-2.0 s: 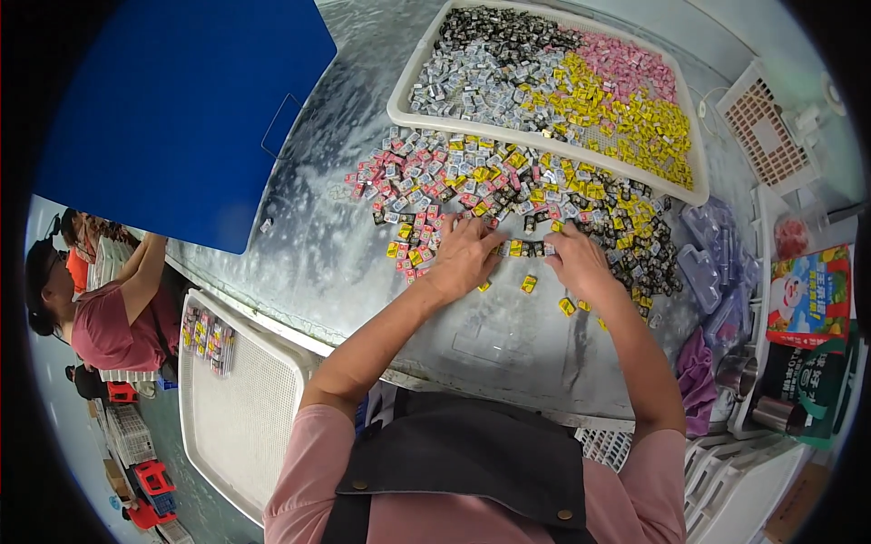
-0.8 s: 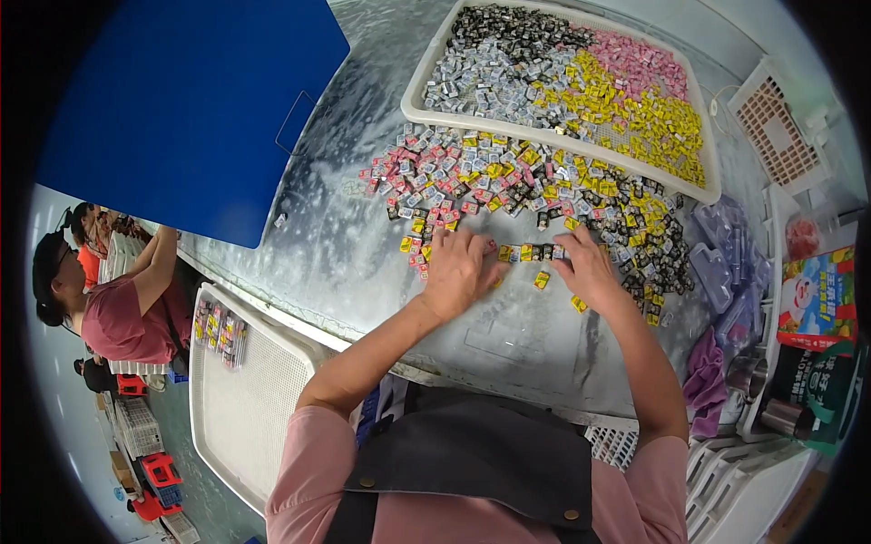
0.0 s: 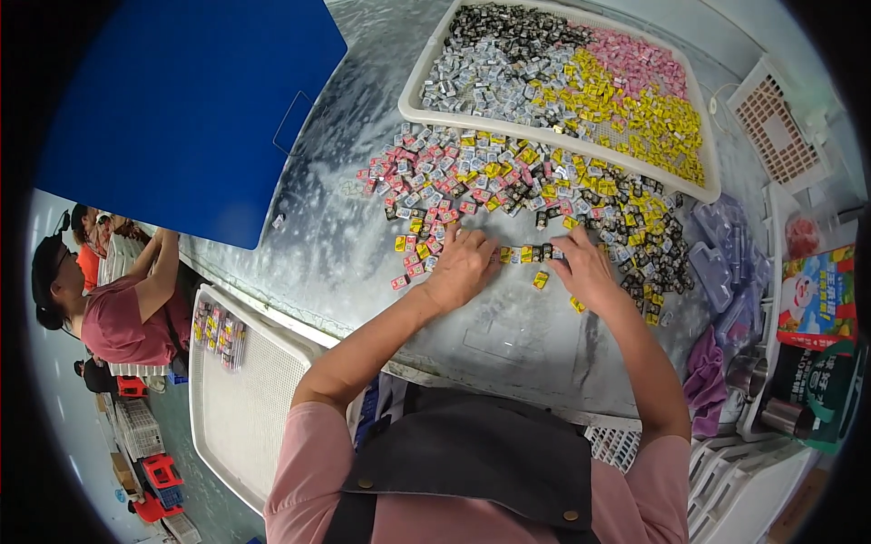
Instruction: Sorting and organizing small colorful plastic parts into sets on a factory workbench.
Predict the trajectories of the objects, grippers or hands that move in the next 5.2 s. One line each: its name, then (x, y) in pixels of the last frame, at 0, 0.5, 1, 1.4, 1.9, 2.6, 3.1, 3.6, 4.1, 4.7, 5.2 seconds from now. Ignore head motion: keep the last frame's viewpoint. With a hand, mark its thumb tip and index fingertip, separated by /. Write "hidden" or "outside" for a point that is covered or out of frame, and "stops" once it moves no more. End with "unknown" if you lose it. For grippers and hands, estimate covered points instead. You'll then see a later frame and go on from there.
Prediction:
row of small colorful erasers: (527, 254) (525, 257) (526, 256) (526, 257) (525, 259) (501, 346) stops
left hand: (494, 262)/(496, 247) (498, 266)/(503, 249) (505, 266)/(513, 243) (509, 269)/(518, 246) (510, 267)/(516, 249) (479, 350)/(487, 337) (474, 350)/(485, 333) (466, 350)/(473, 337) (477, 357)/(484, 333) (522, 269)/(530, 239) (509, 264)/(509, 248)
right hand: (553, 263)/(554, 244) (548, 268)/(548, 245) (540, 270)/(538, 246) (535, 267)/(532, 247) (537, 269)/(532, 248) (509, 360)/(509, 340) (528, 361)/(528, 345) (528, 367)/(528, 353) (526, 352)/(527, 331) (558, 268)/(553, 241) (540, 255)/(549, 241)

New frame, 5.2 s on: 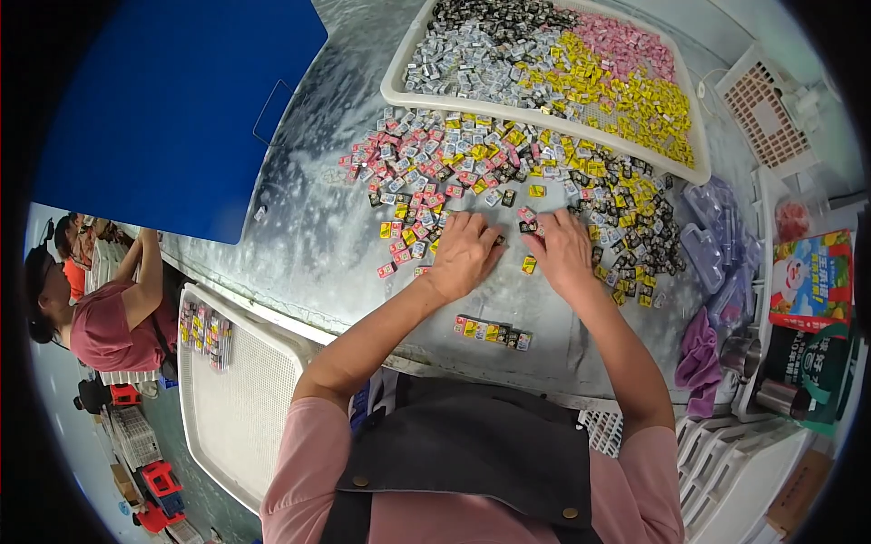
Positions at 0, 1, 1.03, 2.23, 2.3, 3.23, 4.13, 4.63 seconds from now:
short row of pink, white and black erasers: hidden hidden hidden (519, 214) (518, 215) (501, 313) stops
left hand: (499, 247)/(499, 231) (503, 239)/(509, 225) (501, 233)/(506, 220) (510, 223)/(512, 205) (509, 224)/(512, 206) (490, 327)/(498, 308) (488, 339)/(496, 326) (487, 340)/(497, 326)
right hand: (531, 238)/(540, 223) (542, 222)/(545, 206) (539, 225)/(543, 206) (528, 226)/(530, 210) (527, 225)/(530, 211) (508, 323)/(507, 308) (516, 327)/(509, 318) (515, 328)/(512, 320)

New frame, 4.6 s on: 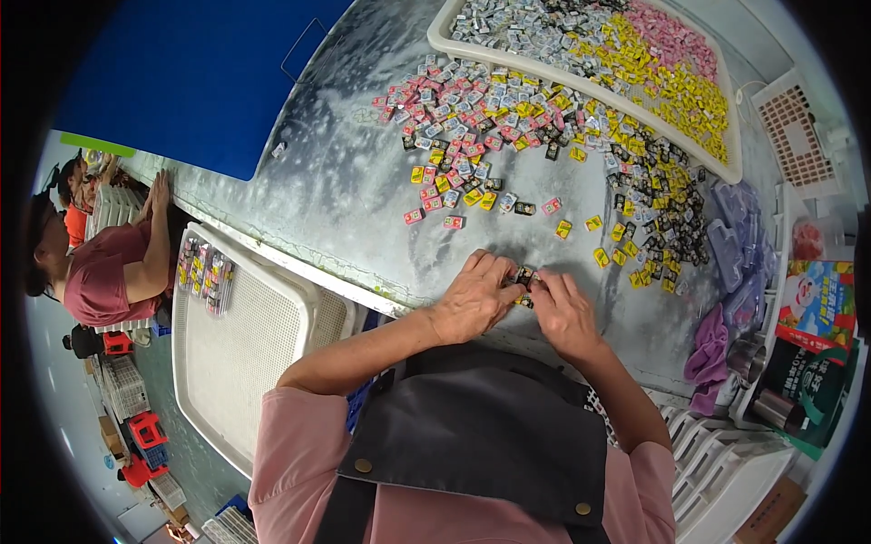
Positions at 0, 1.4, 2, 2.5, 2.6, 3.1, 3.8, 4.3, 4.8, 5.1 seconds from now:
row of small colorful erasers: (523, 299) (523, 307) (412, 242) (338, 200) (337, 202) (328, 213) stops
clear plastic blister tray: (523, 292) (524, 307) (411, 242) (338, 200) (336, 202) (328, 213) stops
clear plastic blister tray: hidden hidden hidden hidden (741, 284) (685, 322) (520, 283) stops
short row of pink, white and black erasers: (525, 275) hidden hidden hidden hidden (321, 200) stops
left hand: (508, 304)/(521, 290) (536, 322)/(557, 286) (392, 265)/(407, 229) (335, 215)/(334, 185) (333, 214)/(328, 185) (407, 236)/(402, 200) (504, 205)/(492, 163) (523, 199)/(524, 163) (491, 204)/(495, 178) (511, 198)/(509, 179)
right hand: (539, 295)/(537, 286) (542, 322)/(562, 275) (601, 296)/(618, 263) (729, 283)/(737, 274) (738, 290)/(745, 283) (696, 316)/(701, 312) (547, 222)/(551, 203) (551, 190)/(558, 179) (548, 202)/(546, 185) (544, 198)/(551, 180)

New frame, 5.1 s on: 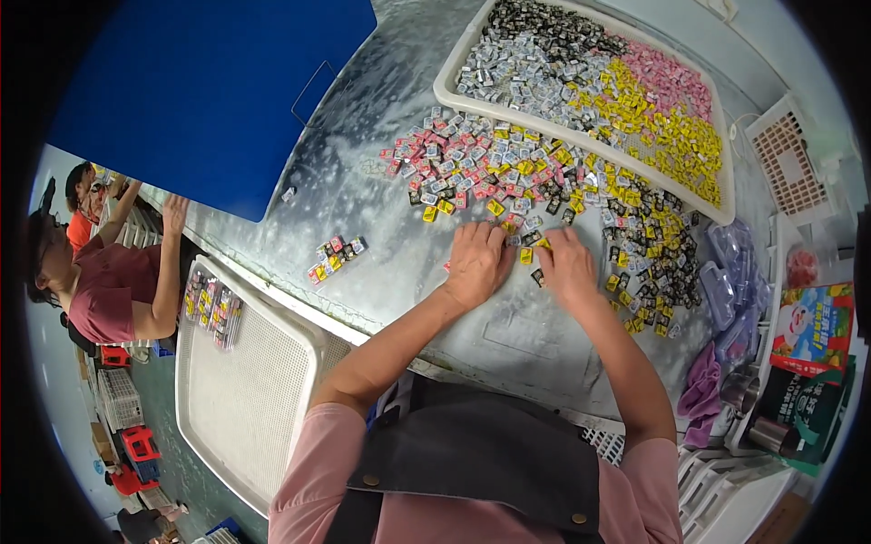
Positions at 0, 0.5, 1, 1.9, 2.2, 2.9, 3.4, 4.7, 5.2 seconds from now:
left hand: (510, 251)/(509, 233) (506, 260)/(502, 242) (490, 259)/(500, 236) (510, 270)/(514, 242) (494, 273)/(497, 241) (493, 265)/(495, 243) (502, 271)/(510, 244) (478, 265)/(490, 245) (490, 271)/(496, 249)
right hand: (542, 250)/(548, 232) (536, 271)/(547, 253) (536, 243)/(540, 230) (538, 248)/(532, 230) (536, 241)/(539, 227) (545, 265)/(550, 249) (537, 277)/(534, 255) (570, 286)/(578, 278) (552, 288)/(556, 265)

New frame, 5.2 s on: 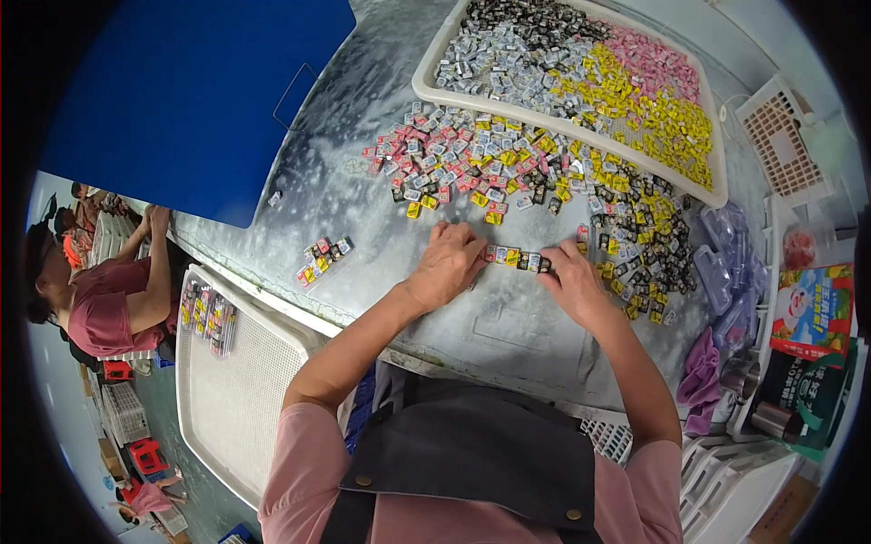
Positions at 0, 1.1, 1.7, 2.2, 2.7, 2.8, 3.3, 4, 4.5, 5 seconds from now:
row of small colorful erasers: (517, 258) (514, 262) (513, 262) (518, 301) (513, 335) stops
left hand: (480, 264)/(485, 241) (495, 267)/(505, 246) (495, 270)/(505, 250) (495, 305)/(506, 284) (491, 343)/(505, 321) (489, 342)/(503, 319) (471, 339)/(484, 322) (479, 335)/(484, 315) (476, 337)/(482, 320) (452, 304)/(448, 272)
right hand: (544, 278)/(547, 255) (532, 279)/(525, 256) (525, 275)/(525, 258) (534, 315)/(533, 294) (526, 349)/(526, 331) (529, 350)/(529, 332) (536, 352)/(536, 342) (540, 355)/(538, 341) (545, 357)/(542, 341) (509, 321)/(508, 302)

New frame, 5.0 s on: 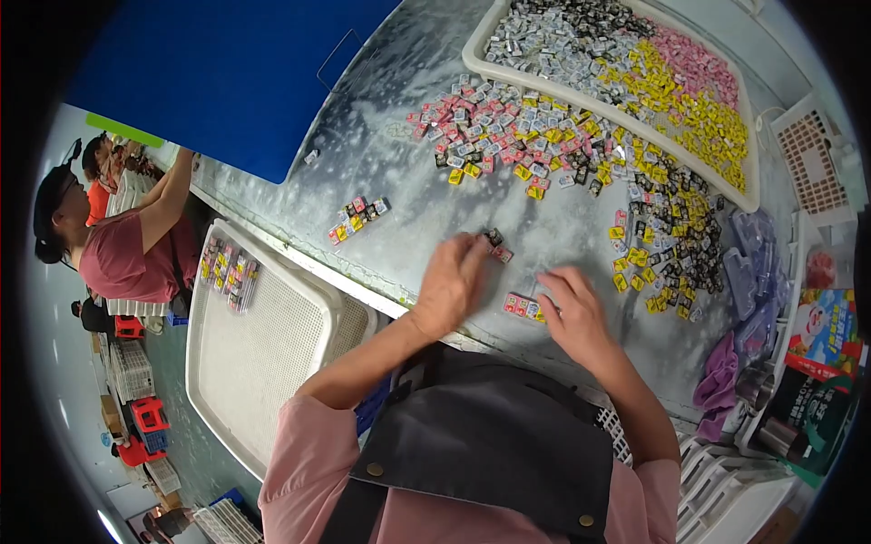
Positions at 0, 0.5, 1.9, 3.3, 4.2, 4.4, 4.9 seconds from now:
short row of pink, white and black erasers: hidden hidden (542, 236) (551, 232) (576, 234) (576, 237) (569, 242)
left hand: (485, 275)/(486, 241) (529, 233)/(528, 220) (533, 251)/(539, 225) (533, 243)/(543, 223) (561, 204)/(567, 190) (558, 242)/(563, 228) (551, 250)/(557, 230)
right hand: (543, 299)/(543, 278) (551, 240)/(559, 221) (599, 197)/(599, 185) (561, 255)/(568, 237) (574, 241)/(580, 226) (580, 247)/(583, 233) (574, 254)/(578, 235)

